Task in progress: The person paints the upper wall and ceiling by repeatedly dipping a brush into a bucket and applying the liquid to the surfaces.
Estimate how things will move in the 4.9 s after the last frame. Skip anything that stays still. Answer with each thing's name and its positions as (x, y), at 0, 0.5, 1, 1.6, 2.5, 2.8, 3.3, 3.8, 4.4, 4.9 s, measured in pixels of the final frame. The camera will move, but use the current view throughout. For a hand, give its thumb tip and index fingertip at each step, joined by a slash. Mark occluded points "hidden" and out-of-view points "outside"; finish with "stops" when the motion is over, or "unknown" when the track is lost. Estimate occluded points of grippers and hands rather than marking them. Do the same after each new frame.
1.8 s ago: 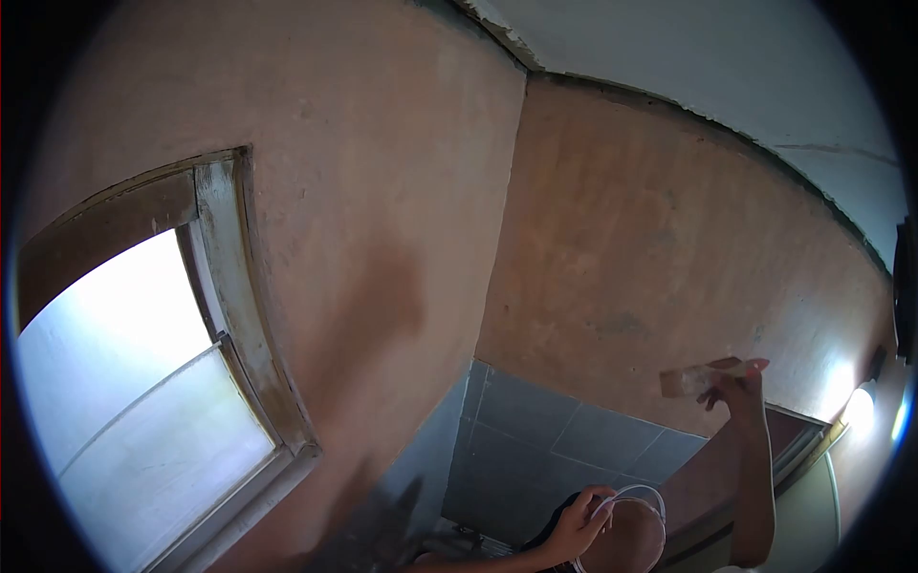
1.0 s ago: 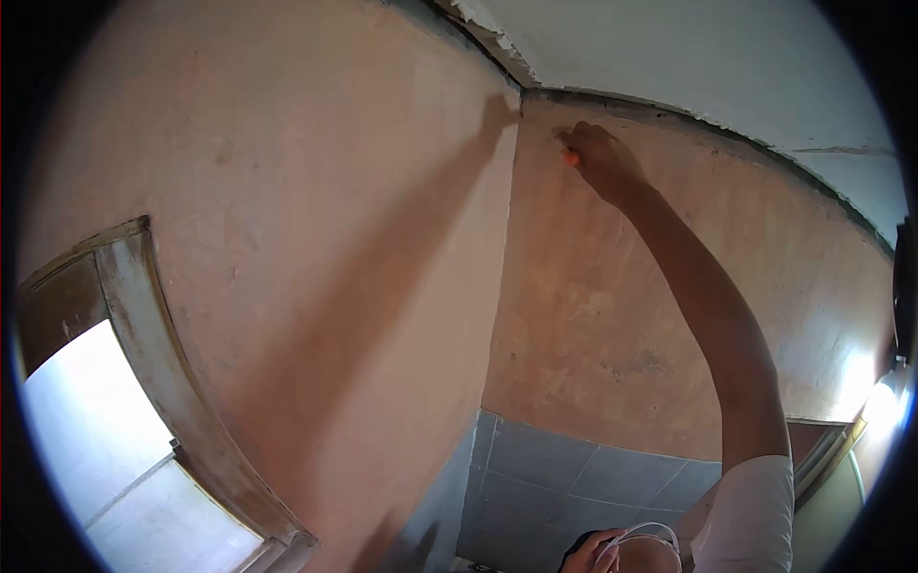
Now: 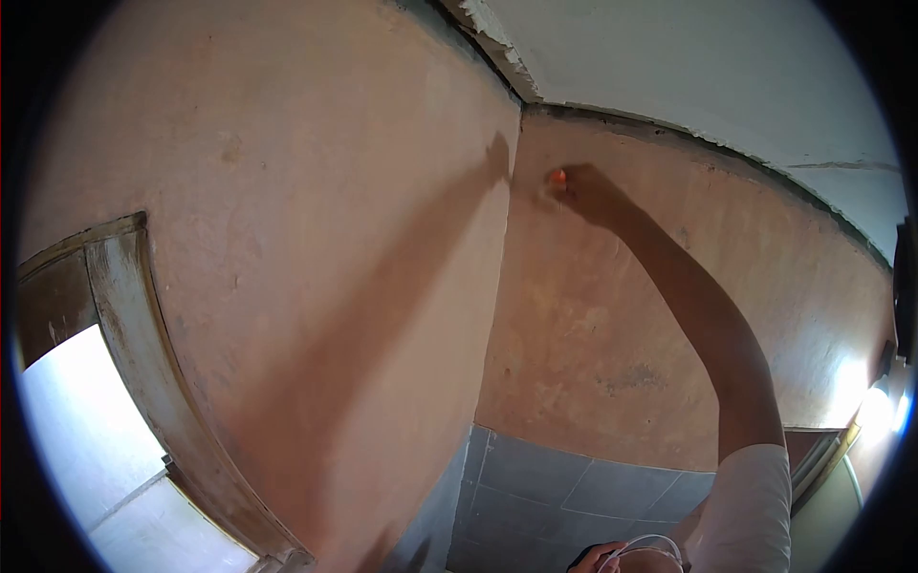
paintbrush with orange-tipped handle: (554, 183) (545, 237) (506, 276) (520, 264) (761, 539) outside outside outside outside outside
small white paint bucket: (641, 563) (637, 563) (627, 560) (624, 559) outside outside outside stops
left hand: (614, 561)/(620, 545) (607, 561)/(616, 547) (599, 556)/(607, 542) (595, 557)/(602, 540) outside/(642, 565) outside/(655, 566) outside/(662, 564) (659, 572)/(660, 562) (667, 572)/(666, 561) unknown
right hand: (552, 191)/(550, 183) (542, 243)/(543, 238) (512, 279)/(519, 269) (522, 281)/(519, 274) (764, 539)/(760, 526) outside outside outside outside outside

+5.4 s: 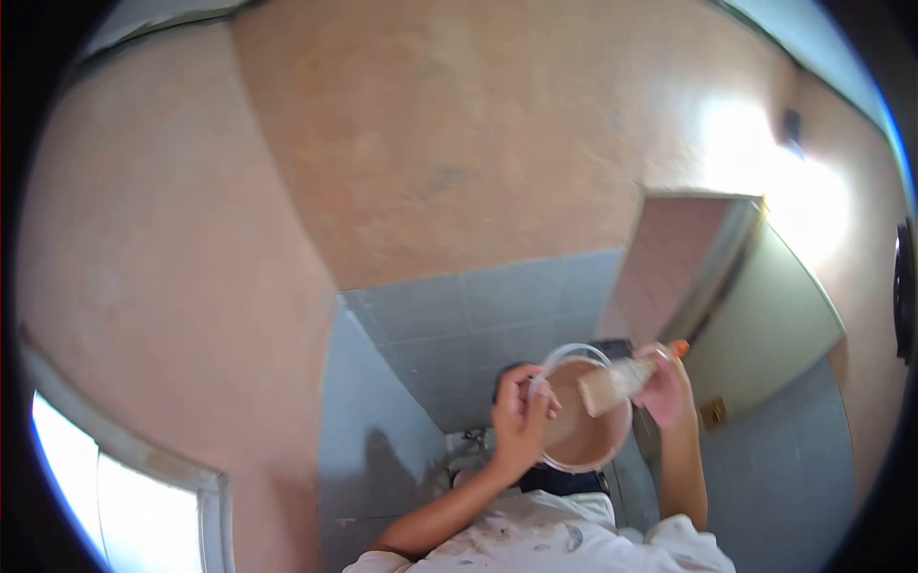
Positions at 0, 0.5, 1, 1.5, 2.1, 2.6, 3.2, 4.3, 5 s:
paintbrush with orange-tipped handle: (634, 372) (570, 269) (307, 144) (314, 190) (313, 230) (310, 200) (297, 182) (301, 129) (587, 247)
small white paint bucket: (579, 414) (526, 417) (504, 409) (481, 406) (484, 404) (477, 402) (475, 402) (483, 403) (553, 419)
left hand: (541, 385)/(536, 370) (490, 388)/(487, 373) (470, 386)/(467, 371) (448, 383)/(450, 369) (456, 382)/(451, 366) (449, 379)/(446, 366) (441, 380)/(437, 368) (447, 378)/(444, 366) (516, 386)/(514, 371)
right hand: (665, 355)/(644, 358) (594, 246)/(580, 250) (301, 152)/(296, 140) (317, 198)/(319, 192) (321, 234)/(322, 230) (316, 204)/(312, 201) (302, 187)/(294, 186) (307, 130)/(294, 125) (584, 254)/(566, 227)

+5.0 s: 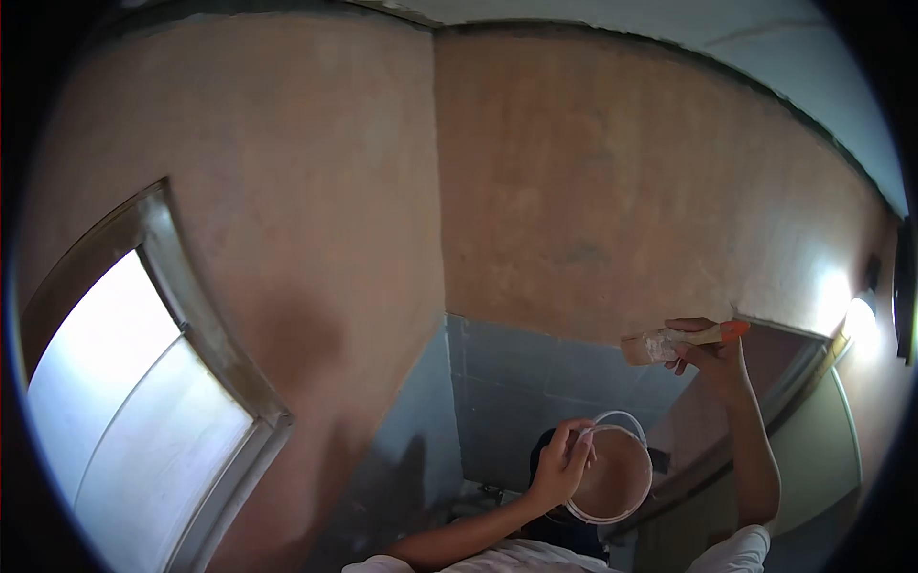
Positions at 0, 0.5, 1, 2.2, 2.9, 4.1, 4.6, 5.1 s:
paintbrush with orange-tipped handle: (683, 341) (654, 474) (647, 465) (669, 450) (516, 295) (471, 313) (469, 285) (465, 255)
small white paint bucket: (605, 474) (641, 482) (631, 476) (581, 462) (559, 456) (550, 451) (546, 449) (542, 447)
left hand: (587, 438)/(589, 426) (619, 449)/(620, 437) (605, 444)/(606, 433) (563, 428)/(566, 417) (546, 428)/(548, 413) (542, 429)/(544, 413) (535, 424)/(538, 410) (530, 423)/(532, 409)
right hand: (680, 346)/(673, 322) (657, 485)/(647, 466) (648, 475)/(640, 462) (683, 441)/(675, 436) (509, 297)/(508, 288) (472, 313)/(467, 307) (472, 285)/(465, 279) (461, 252)/(453, 240)

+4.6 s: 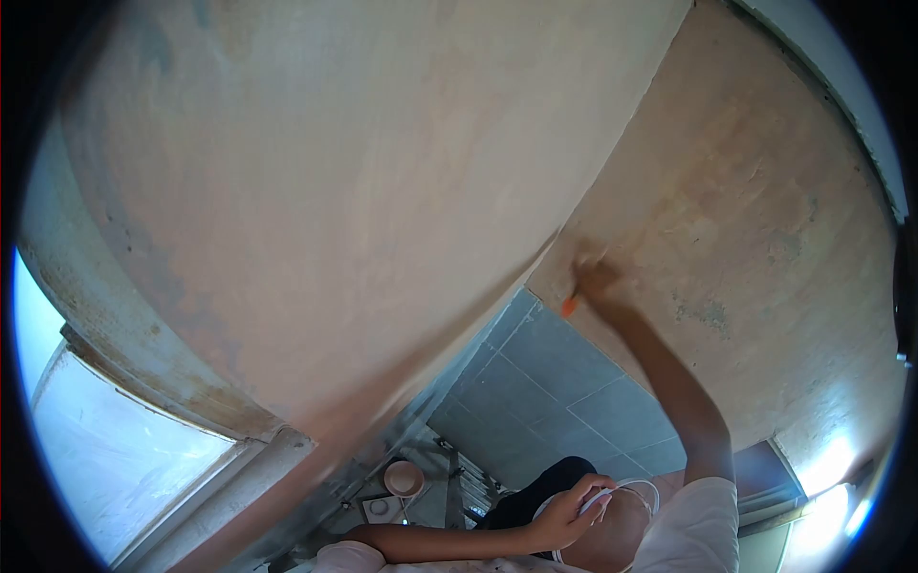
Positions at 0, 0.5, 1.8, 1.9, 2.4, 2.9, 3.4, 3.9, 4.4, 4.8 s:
paintbrush with orange-tipped handle: (579, 279) (613, 255) (587, 264) (595, 255) (564, 275) (535, 301) (633, 229) (627, 247) (639, 230) (679, 186)
small white paint bucket: (604, 531) (602, 529) (596, 522) (596, 521) (595, 523) (594, 517) (595, 513) (603, 516) stops
left hand: (605, 501)/(613, 484) (601, 498)/(609, 482) (582, 493)/(590, 477) (583, 493)/(591, 477) (583, 494)/(591, 477) (580, 489)/(588, 473) (571, 484)/(580, 468) (580, 487)/(586, 469) (589, 486)/(593, 473) (590, 484)/(595, 474)
right hand: (582, 280)/(579, 269) (609, 247)/(609, 228) (587, 268)/(582, 248) (595, 257)/(590, 232) (560, 281)/(551, 262) (540, 302)/(528, 285) (623, 238)/(616, 211) (616, 254)/(617, 239) (643, 232)/(636, 213) (680, 191)/(672, 172)

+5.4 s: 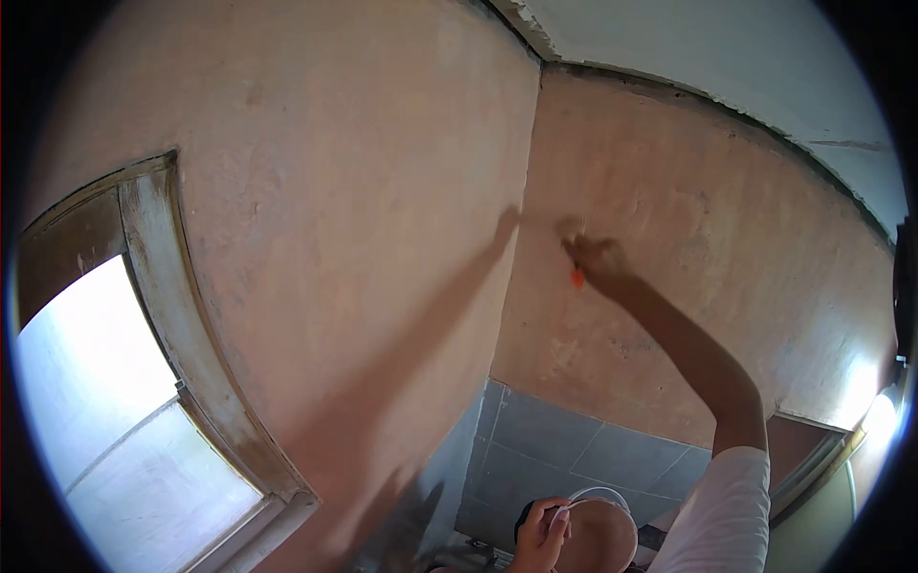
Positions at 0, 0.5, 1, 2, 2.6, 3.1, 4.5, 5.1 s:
paintbrush with orange-tipped handle: (574, 252) (692, 393) (729, 541) (693, 572) outside (733, 321) (600, 184) (618, 190)
small white paint bucket: (595, 539) (608, 557) outside outside outside (649, 558) (636, 539) (631, 542)
left hand: (562, 511)/(565, 503) (580, 522)/(580, 512) (644, 553)/(648, 540) (670, 556)/(669, 545) (649, 546)/(652, 534) (625, 529)/(629, 521) (608, 519)/(613, 508) (607, 517)/(610, 507)
right hand: (578, 260)/(563, 244) (685, 394)/(678, 383) (728, 547)/(725, 534) outside (727, 572)/(725, 567) (726, 323)/(721, 307) (592, 188)/(589, 184) (605, 199)/(605, 194)

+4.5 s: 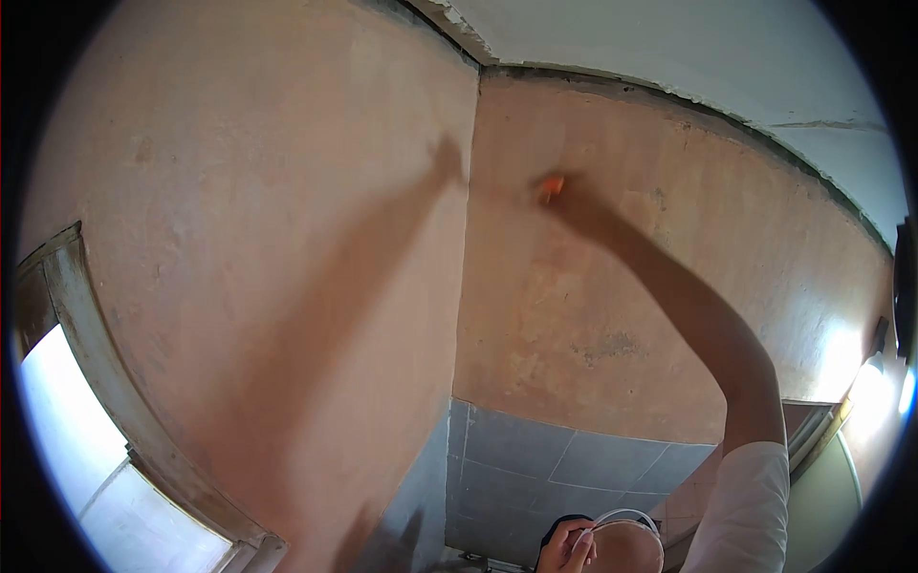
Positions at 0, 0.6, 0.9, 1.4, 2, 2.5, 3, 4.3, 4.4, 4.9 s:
paintbrush with orange-tipped handle: (546, 191) (566, 195) (550, 264) (549, 252) (547, 297) (534, 319) (533, 346) (564, 395) (604, 402) (651, 572)
small white paint bucket: (621, 552) (616, 555) (612, 556) (608, 557) (591, 558) (584, 560) (575, 558) (587, 566) (593, 567) outside
left hand: (588, 534)/(592, 522) (587, 534)/(589, 523) (586, 530)/(588, 521) (582, 531)/(585, 521) (567, 530)/(573, 521) (559, 532)/(562, 522) (548, 532)/(551, 523) (557, 537)/(557, 528) (562, 537)/(564, 529) (627, 557)/(627, 548)
right hand: (538, 196)/(534, 192) (553, 206)/(552, 200) (550, 269)/(543, 265) (551, 255)/(544, 241) (556, 298)/(546, 285) (533, 324)/(527, 308) (536, 360)/(529, 346) (558, 398)/(556, 391) (599, 406)/(595, 398) outside/(646, 570)

